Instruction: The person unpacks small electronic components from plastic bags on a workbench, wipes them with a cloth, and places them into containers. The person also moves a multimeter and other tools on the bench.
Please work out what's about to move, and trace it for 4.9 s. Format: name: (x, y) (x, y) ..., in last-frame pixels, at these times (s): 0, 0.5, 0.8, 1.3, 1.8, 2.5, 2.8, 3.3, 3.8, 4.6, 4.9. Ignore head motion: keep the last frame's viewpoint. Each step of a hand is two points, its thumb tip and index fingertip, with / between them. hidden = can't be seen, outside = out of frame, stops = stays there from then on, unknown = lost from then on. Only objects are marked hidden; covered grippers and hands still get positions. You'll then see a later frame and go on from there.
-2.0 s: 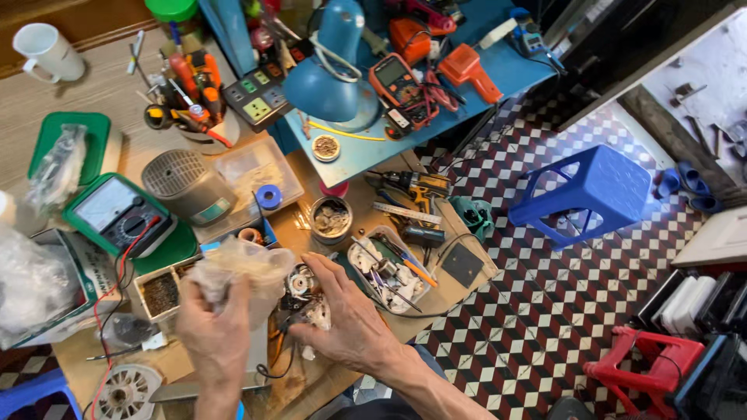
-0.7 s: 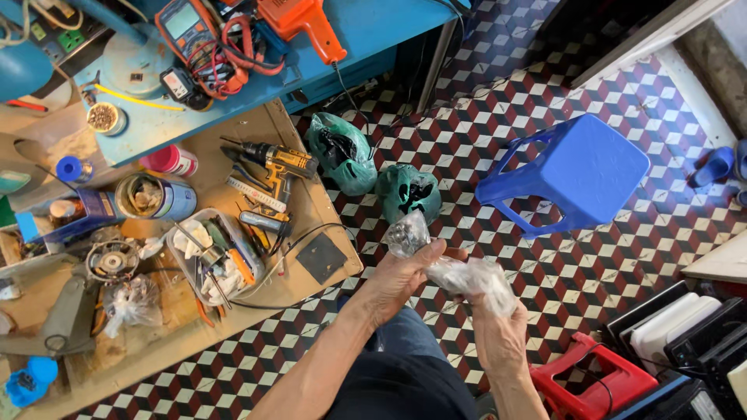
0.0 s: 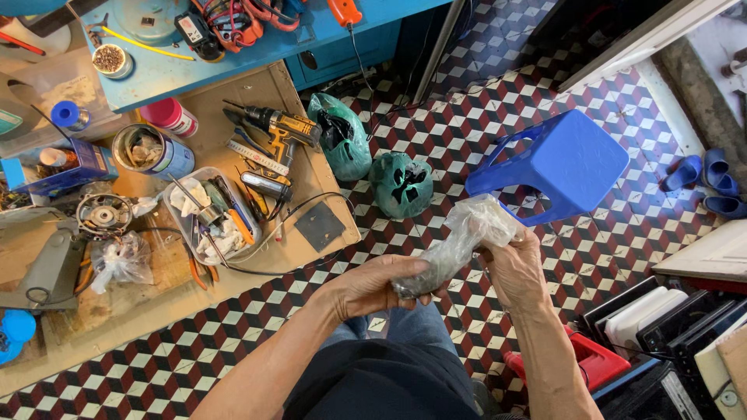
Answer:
crumpled clear plastic bag: (458, 243) (477, 255) (465, 202) (449, 183) (434, 181) (417, 179) (407, 215) (428, 198) (406, 188) hidden hidden
green plastic trash bag: (402, 184) (402, 184) (402, 184) (402, 184) (405, 184) (408, 181) (405, 193) (406, 191) (403, 188) (404, 175) (396, 165)
left hand: (426, 263)/(442, 264) (486, 234)/(473, 220) (464, 185)/(456, 188) (409, 173)/(397, 171) (377, 164)/(384, 170) (386, 173)/(380, 168) (405, 184)/(402, 183) (402, 193)/(397, 196) (391, 197)/(388, 199) (417, 194)/(415, 190) (410, 190)/(399, 180)
right hand: (480, 227)/(475, 223) (470, 252)/(460, 283) (480, 205)/(466, 203) (440, 183)/(436, 183) (408, 210)/(401, 205) (412, 179)/(415, 169) (406, 219)/(401, 208) (420, 198)/(418, 195) (399, 192)/(396, 185) (409, 183)/(400, 192) (391, 179)/(392, 189)

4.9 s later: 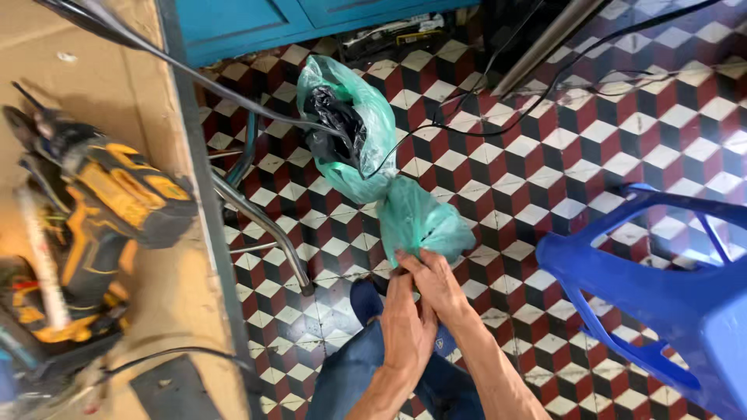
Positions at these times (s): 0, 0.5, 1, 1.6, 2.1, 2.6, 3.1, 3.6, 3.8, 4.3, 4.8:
green plastic trash bag: (423, 224) (372, 233) (333, 274) (333, 274) (333, 274) hidden hidden hidden hidden hidden hidden
left hand: (430, 294)/(415, 268) (376, 364)/(359, 331) outside outside outside outside outside outside outside outside outside
right hand: (402, 254)/(403, 265) (403, 263)/(399, 252) (350, 394)/(359, 358) outside outside outside outside outside outside outside outside

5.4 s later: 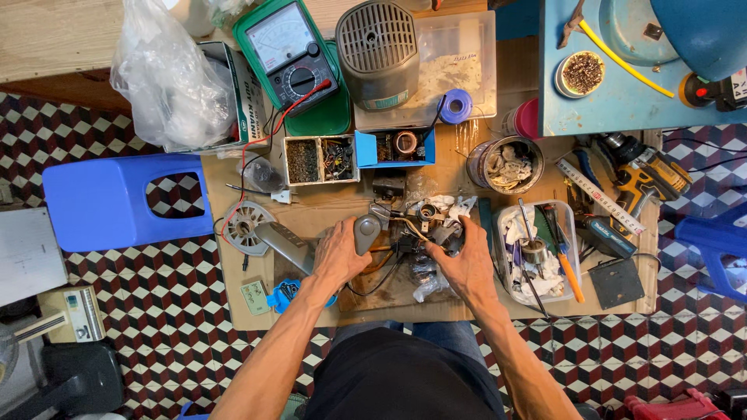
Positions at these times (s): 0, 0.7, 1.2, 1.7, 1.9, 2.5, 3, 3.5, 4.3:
gray fan stand with exposed motor: (360, 237) (354, 242) (351, 244) (356, 237) (354, 236) (345, 241) (336, 244) (353, 234) (351, 235)
small translucent plastic piece: hidden hidden (433, 194) (368, 200) (340, 200) (409, 199) (408, 210) (318, 216) (248, 215)
left hand: (366, 255)/(351, 217) (418, 193)/(424, 182) (425, 194)/(425, 187) (362, 207)/(358, 196) (329, 205)/(327, 193) (419, 202)/(407, 190) (405, 212)/(394, 202) (311, 224)/(304, 219) (254, 224)/(243, 220)
right hand: (430, 248)/(467, 218) (425, 259)/(466, 225) (423, 255)/(460, 217) (421, 246)/(454, 209) (421, 245)/(455, 207) (418, 244)/(452, 205) (416, 244)/(448, 204) (421, 243)/(452, 203) (423, 245)/(458, 205)

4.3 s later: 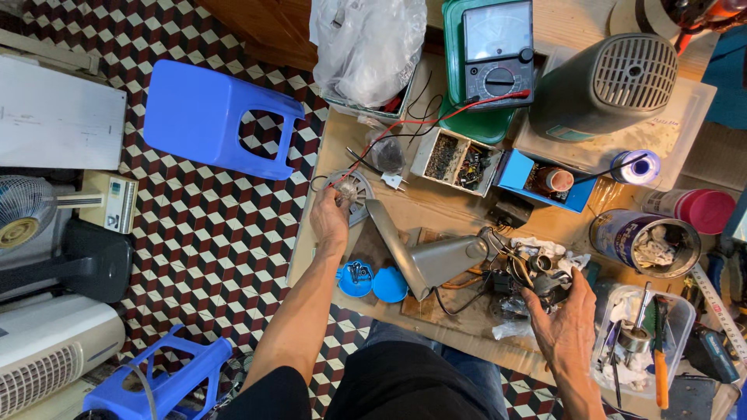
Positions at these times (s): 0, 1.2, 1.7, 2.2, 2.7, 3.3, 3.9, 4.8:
gray fan stand with exposed motor: (455, 254) (470, 274) stops
small translucent plastic piece: (347, 189) (321, 196) (349, 201) stops
crumpled white tissue: (572, 262) (572, 262) (578, 274) (564, 279) (617, 318) (689, 330) outside (692, 351)
small stained white tissue: (537, 246) (537, 246) (537, 246) (529, 258) (569, 269) (669, 311) (722, 407) hidden
left hand: (347, 200)/(339, 192) (331, 208)/(317, 201) (488, 251)/(484, 235) (526, 251)/(526, 242) (566, 274)/(561, 264) (668, 327)/(663, 309) outside (484, 346)/(467, 321)
right hand: (525, 295)/(580, 270) (535, 313)/(592, 297) (573, 278)/(571, 271) (554, 278)/(543, 283) (626, 333)/(609, 319) (739, 385)/(681, 343) (720, 407)/(707, 370) (701, 342)/(693, 327)

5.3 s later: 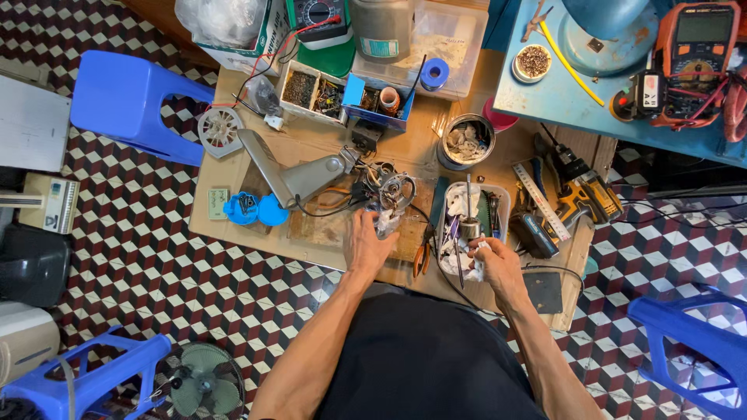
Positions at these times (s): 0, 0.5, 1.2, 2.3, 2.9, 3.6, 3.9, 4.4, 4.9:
crumpled white tissue: (479, 246) (476, 251) (494, 261) (494, 291) (482, 261) hidden hidden hidden (468, 209)
small metal bushing: (481, 178) (481, 178) (481, 178) (481, 178) (481, 178) (481, 178) (481, 178) (475, 188) (470, 196)
left hand: (394, 235)/(375, 216) (382, 232)/(375, 218) (374, 229)/(369, 220) (369, 214)/(360, 195) (350, 204)/(344, 187) (352, 199)/(346, 184) (354, 193)/(347, 179) (347, 188)/(340, 175) (366, 180)/(360, 166)
right hand: (479, 252)/(471, 246) (472, 261)/(463, 253) (490, 265)/(485, 256) (491, 284)/(493, 273) (470, 248)/(483, 246) (465, 228)/(483, 228) (493, 220)/(507, 215) (487, 193)/(492, 194) (470, 191)/(473, 183)

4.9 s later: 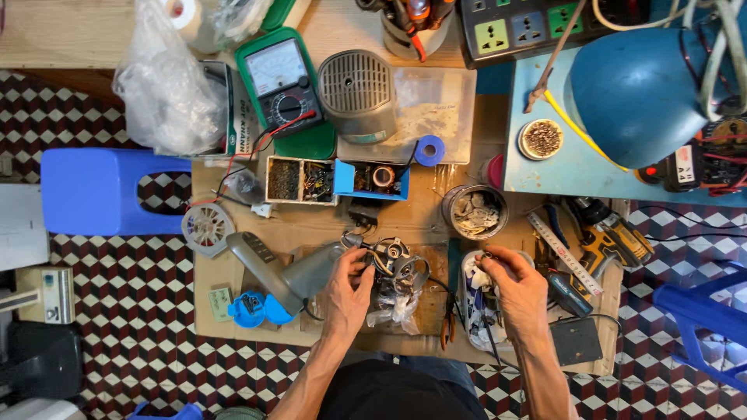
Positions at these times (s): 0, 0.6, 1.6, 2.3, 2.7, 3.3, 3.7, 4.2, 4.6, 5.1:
crumpled white tissue: (484, 271) (524, 286) stops
small metal bushing: (484, 255) (449, 249) hidden (318, 241) stops
left hand: (371, 267)/(362, 250) (366, 279)/(358, 261) (314, 203)/(317, 204) (308, 178)/(315, 186) (301, 203)/(303, 208) (320, 210)/(298, 198) (314, 247)/(310, 230) (379, 290)/(382, 276) (391, 296)/(394, 281) (380, 311)/(384, 296)
right hand: (486, 262)/(487, 248) (444, 259)/(448, 243) (451, 298)/(462, 276) (473, 321)/(482, 306) (463, 318)/(473, 303) (462, 344)/(473, 328) (405, 309)/(452, 281) (434, 313)/(469, 290) (553, 352)/(556, 344) (508, 294)/(524, 284)

